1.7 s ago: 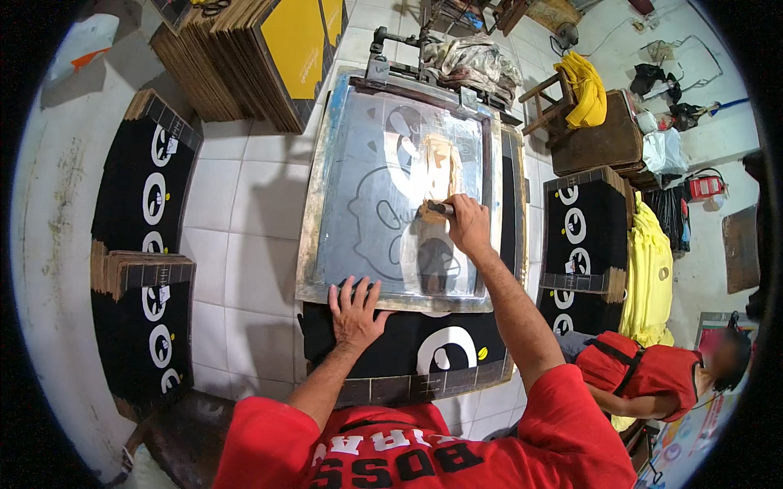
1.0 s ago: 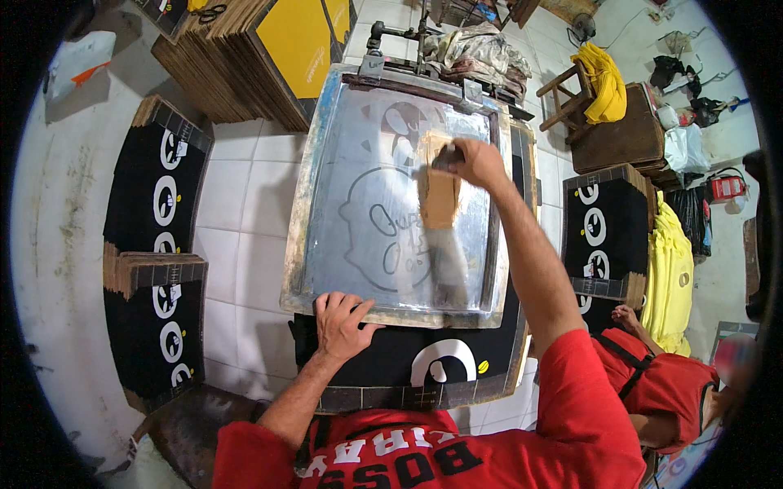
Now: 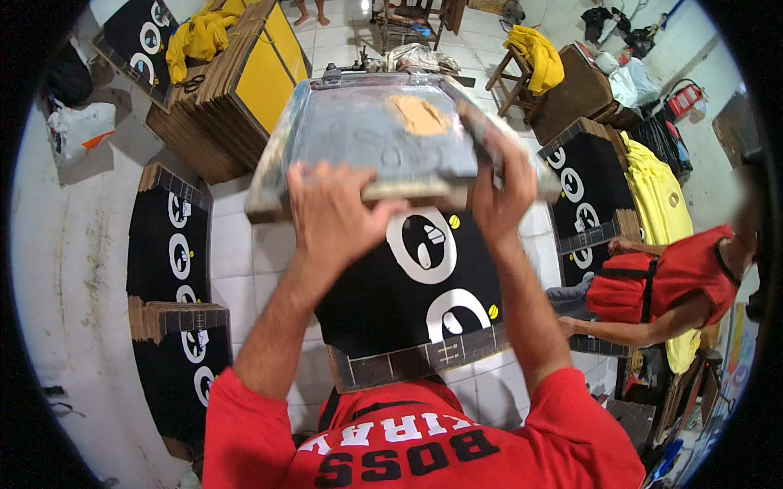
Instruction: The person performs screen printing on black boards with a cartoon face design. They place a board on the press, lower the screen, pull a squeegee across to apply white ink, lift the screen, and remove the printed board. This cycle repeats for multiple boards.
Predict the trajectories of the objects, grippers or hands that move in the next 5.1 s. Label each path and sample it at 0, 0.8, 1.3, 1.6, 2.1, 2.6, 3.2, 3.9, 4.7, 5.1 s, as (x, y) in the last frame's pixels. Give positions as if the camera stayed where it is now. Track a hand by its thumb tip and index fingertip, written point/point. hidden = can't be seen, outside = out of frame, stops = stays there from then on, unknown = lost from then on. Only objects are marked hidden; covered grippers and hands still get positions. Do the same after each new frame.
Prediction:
small wooden squeegee: (475, 126) (483, 12) (456, 205) (434, 259) (439, 267) (439, 267) (439, 267) (439, 267) (439, 267) hidden
hinged screen printing frame: (391, 141) (400, 73) (408, 179) (405, 190) (382, 192) (391, 185) (391, 187) (385, 191) (306, 188) (306, 188)
dark curved prop tool: hidden hidden hidden hidden hidden hidden (529, 222) (490, 305) hidden hidden
left hand: (397, 208)/(370, 177) (342, 220)/(328, 203) (340, 220)/(362, 219) (336, 265)/(348, 270) (326, 282)/(335, 285) (339, 288)/(353, 293) (335, 289)/(348, 294) (315, 298)/(333, 291) (258, 354)/(263, 353) (221, 405)/(226, 406)
right hand: (489, 165)/(488, 138) (487, 23)/(495, 8) (447, 226)/(449, 206) (425, 285)/(420, 267) (488, 256)/(501, 246) (483, 280)/(474, 289) (546, 196)/(537, 203) (461, 305)/(464, 299) (507, 253)/(513, 247) (273, 205)/(277, 199)

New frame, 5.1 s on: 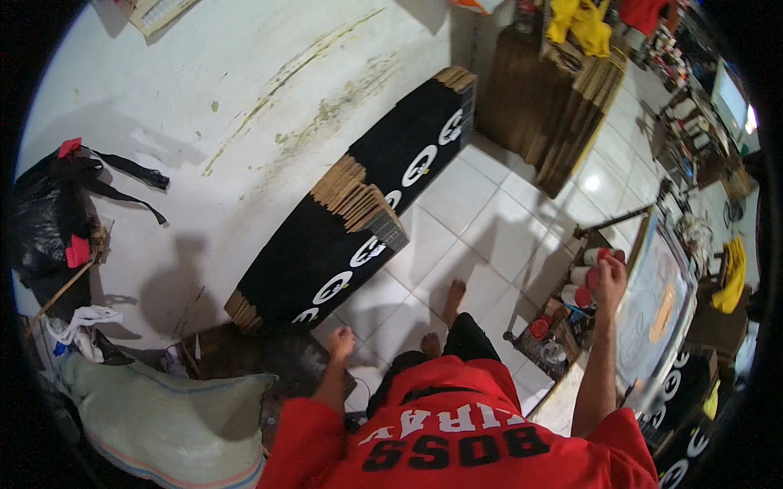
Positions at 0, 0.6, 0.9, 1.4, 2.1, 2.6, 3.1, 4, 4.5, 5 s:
bunch of boards with black printed fabric: hidden (315, 260) (317, 254) (339, 282) (370, 313) (389, 316) (464, 326) (485, 283) (503, 295) (469, 378)
left hand: (348, 327)/(349, 329) (346, 375)/(350, 380) (301, 361)/(300, 369) (260, 328)/(252, 338) (280, 360)/(274, 368) (292, 352)/(284, 360) (359, 333)/(344, 345) (396, 321)/(401, 338) (434, 356)/(429, 368) (461, 374)/(456, 382)
right hand: (602, 265)/(603, 260) (367, 191)/(371, 194) (367, 190)/(377, 192) (386, 210)/(405, 208) (420, 239)/(437, 237) (449, 255)/(463, 258) (553, 289)/(560, 289) (407, 332)/(434, 342) (442, 361)/(469, 365) (465, 390)/(485, 389)

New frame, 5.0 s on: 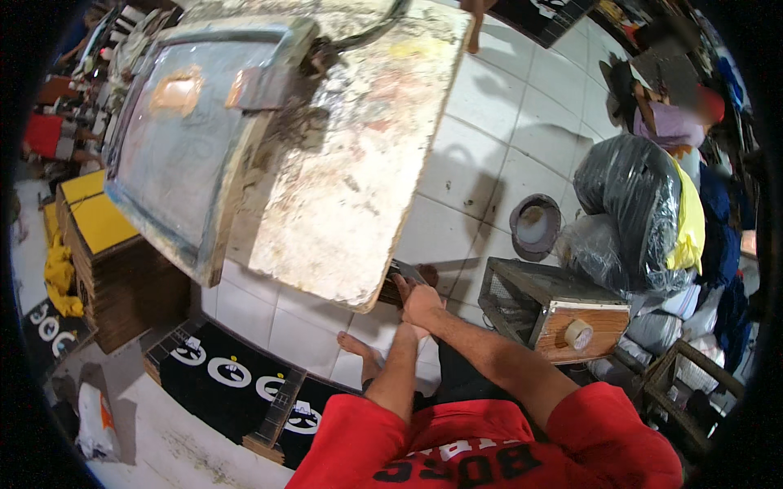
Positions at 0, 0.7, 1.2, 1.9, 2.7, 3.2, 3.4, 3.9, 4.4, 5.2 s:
small wooden squeegee: (259, 88) (259, 88) (259, 88) (259, 88) (259, 88) (257, 92) (225, 32) hidden hidden hidden
hinged screen printing frame: (196, 141) (196, 141) (196, 141) (196, 141) (196, 141) (183, 123) (174, 123) (52, 113) hidden hidden
bunch of boards with black printed fabric: (398, 281) (366, 274) (387, 278) (394, 284) stops
left hand: (394, 296)/(410, 290) (340, 258)/(344, 257) (383, 269)/(357, 285) (359, 332)/(335, 346) (404, 346)/(394, 341) (278, 203)/(270, 204) (256, 192)/(247, 198) (303, 78)/(297, 93) (294, 282)/(295, 283) (408, 322)/(410, 327)
right hand: (399, 310)/(397, 275) (392, 311)/(387, 286) (426, 316)/(421, 294) (530, 260)/(532, 250) (422, 115)/(402, 91) (303, 94)/(268, 96) (266, 46)/(234, 35) unknown

